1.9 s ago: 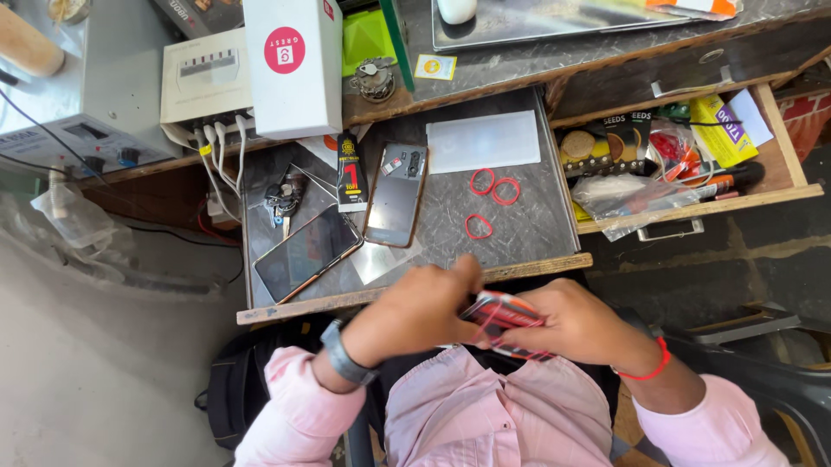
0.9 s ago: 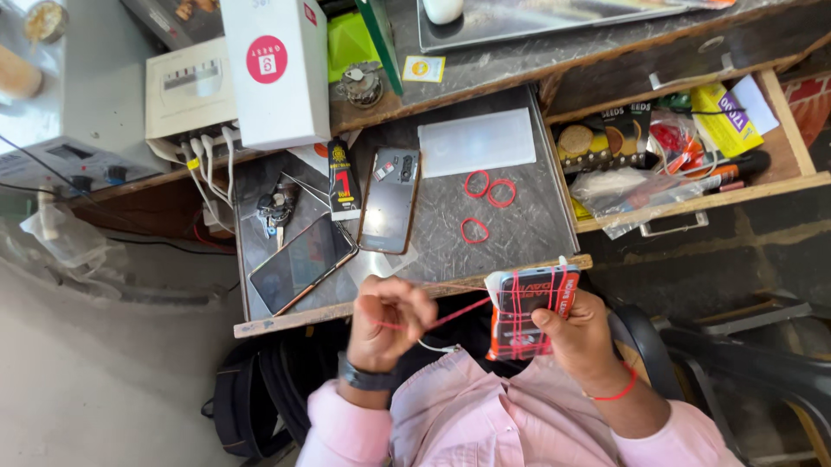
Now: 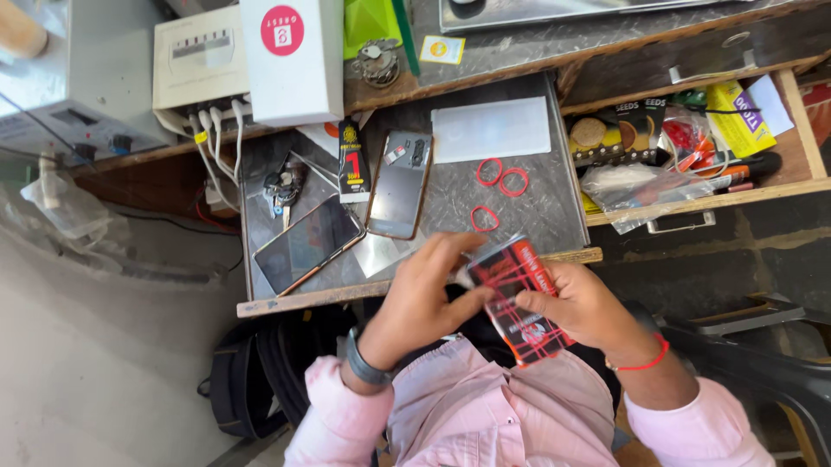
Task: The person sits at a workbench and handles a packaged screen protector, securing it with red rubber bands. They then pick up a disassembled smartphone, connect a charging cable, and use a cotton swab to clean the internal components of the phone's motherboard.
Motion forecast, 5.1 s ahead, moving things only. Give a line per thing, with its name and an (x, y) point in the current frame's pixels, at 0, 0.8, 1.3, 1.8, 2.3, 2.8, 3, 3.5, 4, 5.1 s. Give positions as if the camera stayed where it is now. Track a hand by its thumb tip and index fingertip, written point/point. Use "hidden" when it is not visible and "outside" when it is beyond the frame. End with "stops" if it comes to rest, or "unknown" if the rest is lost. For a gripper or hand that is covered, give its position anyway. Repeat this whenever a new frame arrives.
phone in orange-red film with rubber bands: (519, 298) (512, 286) (514, 287) (510, 297) (516, 316) (530, 258) (524, 255) (476, 280) (493, 216) (487, 172)
left hand: (485, 293)/(480, 255) (473, 274)/(466, 268) (497, 312)/(484, 257) (495, 296)/(488, 288) (499, 291)/(492, 279) (484, 300)/(485, 274) (482, 295)/(471, 260) (453, 229)/(442, 201) (493, 246)/(439, 140) (467, 201)/(436, 111)
right hand: (514, 302)/(499, 287) (519, 276)/(509, 265) (533, 274)/(517, 257) (530, 269)/(506, 261) (529, 283)/(505, 285) (550, 256)/(546, 224) (565, 264)/(546, 220) (543, 297)/(490, 269) (524, 261)/(488, 208) (486, 230)/(494, 156)

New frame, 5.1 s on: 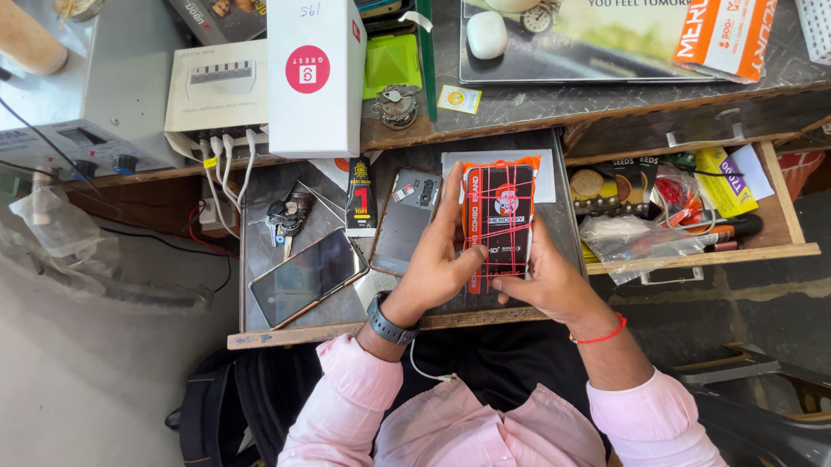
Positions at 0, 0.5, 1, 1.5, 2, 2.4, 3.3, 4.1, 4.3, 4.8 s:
left hand: (479, 252)/(454, 162) (474, 254)/(455, 165) (476, 255)/(457, 164) (474, 253)/(455, 164) (486, 252)/(459, 164) (480, 253)/(457, 163) (491, 263)/(453, 166) (479, 267)/(458, 168) (475, 262)/(462, 167) (490, 256)/(458, 166)
right hand: (494, 279)/(504, 206) (505, 272)/(506, 205) (497, 278)/(509, 205) (511, 275)/(512, 202) (511, 252)/(509, 208) (525, 241)/(506, 212) (518, 260)/(505, 214) (517, 270)/(509, 211) (521, 260)/(507, 215) (526, 260)/(508, 212)

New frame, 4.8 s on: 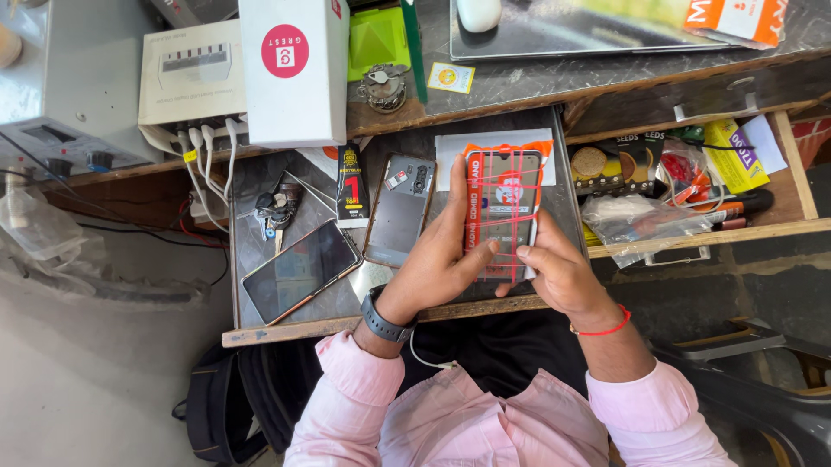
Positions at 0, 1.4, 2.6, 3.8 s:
phone in orange-red film with rubber bands: (503, 211) (451, 234) (439, 257) (439, 257)
black smartphone with copper edge: (301, 271) (301, 271) (306, 249) (394, 209)
left hand: (487, 248)/(450, 154) (483, 228)/(460, 184) (294, 300)/(250, 250) (413, 273)/(355, 206)
right hand: (524, 249)/(505, 199) (676, 259)/(677, 246) (651, 170)/(634, 163) (495, 244)/(495, 221)

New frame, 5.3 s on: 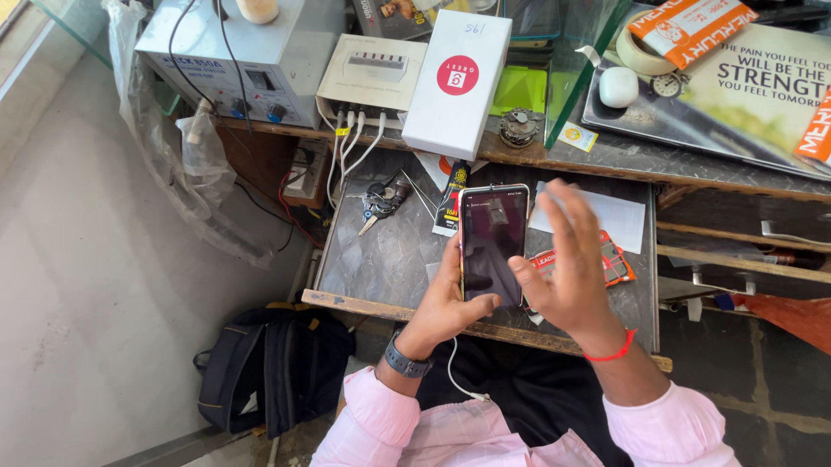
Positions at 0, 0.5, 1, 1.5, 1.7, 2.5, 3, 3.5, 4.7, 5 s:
black smartphone with copper edge: (493, 246) (497, 251) (496, 252) (500, 253) (500, 253) (498, 255) (498, 252) (484, 248) (390, 242) (395, 239)
left hand: (496, 301)/(474, 221) (475, 296)/(477, 226) (484, 281)/(474, 224) (480, 287)/(478, 228) (481, 292)/(479, 229) (479, 296)/(478, 230) (476, 295)/(478, 226) (466, 276)/(469, 224) (383, 256)/(366, 223) (385, 279)/(369, 227)
right hand: (514, 259)/(543, 195) (517, 282)/(512, 227) (514, 292)/(512, 227) (513, 293)/(527, 223) (516, 279)/(541, 221) (509, 292)/(527, 223) (514, 296)/(547, 225) (521, 290)/(549, 231) (577, 355)/(599, 340) (570, 360)/(594, 344)

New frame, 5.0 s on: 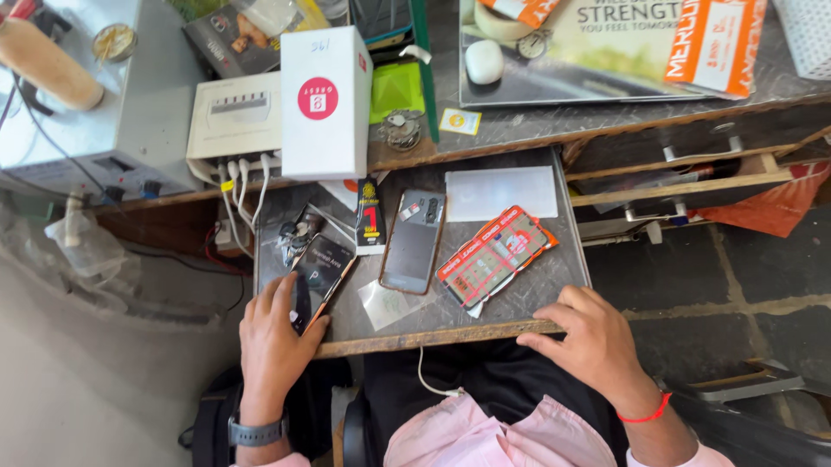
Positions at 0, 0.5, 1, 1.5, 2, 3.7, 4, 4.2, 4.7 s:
black smartphone with copper edge: (318, 278) (325, 272) (304, 293) stops
grey phone back cover in case: (413, 241) (413, 241) (413, 241) (413, 241) (433, 244) (409, 254) stops
black glue tube: (370, 215) (370, 215) (391, 201) (388, 202) (380, 217) stops
white charging cable: (262, 195) (262, 195) (262, 195) (262, 195) (262, 195) (262, 195) (262, 195) (262, 195) (223, 235)
orange Mercury packet: (714, 43) (714, 43) (714, 43) (714, 43) (717, 15) hidden hidden hidden hidden
left hand: (325, 319)/(290, 273) (352, 297)/(316, 256) (407, 238)/(402, 200) (388, 233)/(404, 197) (442, 265)/(437, 210) (500, 316)/(486, 237) (456, 315)/(435, 250) (286, 273)/(260, 255) (227, 244)/(207, 235)
right hand: (523, 340)/(541, 316) (526, 342)/(546, 321) (522, 341)/(543, 319) (525, 355)/(544, 333) (697, 72)/(761, 35) unknown

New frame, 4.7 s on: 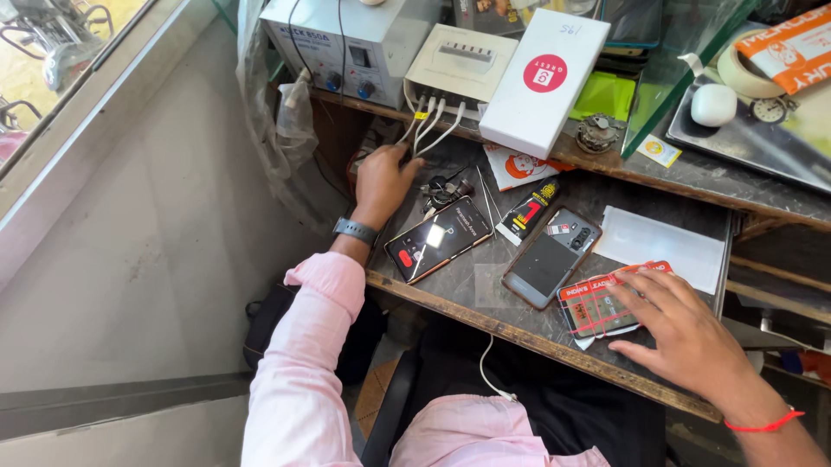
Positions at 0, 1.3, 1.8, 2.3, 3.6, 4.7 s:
phone in orange-red film with rubber bands: (610, 301) (610, 301) (610, 301) (643, 302) (647, 304) (668, 259)
white charging cable: (418, 153) (496, 298) (485, 338) (457, 269) (486, 267) (488, 258)
left hand: (419, 162)/(408, 147) (363, 392)/(358, 387) (270, 378)/(276, 374) (497, 329)/(510, 323) (594, 323)/(602, 311) (552, 309)/(543, 299)
right hand: (614, 344)/(613, 284) (538, 282)/(556, 278) (565, 351)/(555, 325) (618, 343)/(582, 275) (638, 346)/(607, 283) (672, 317)/(633, 279)

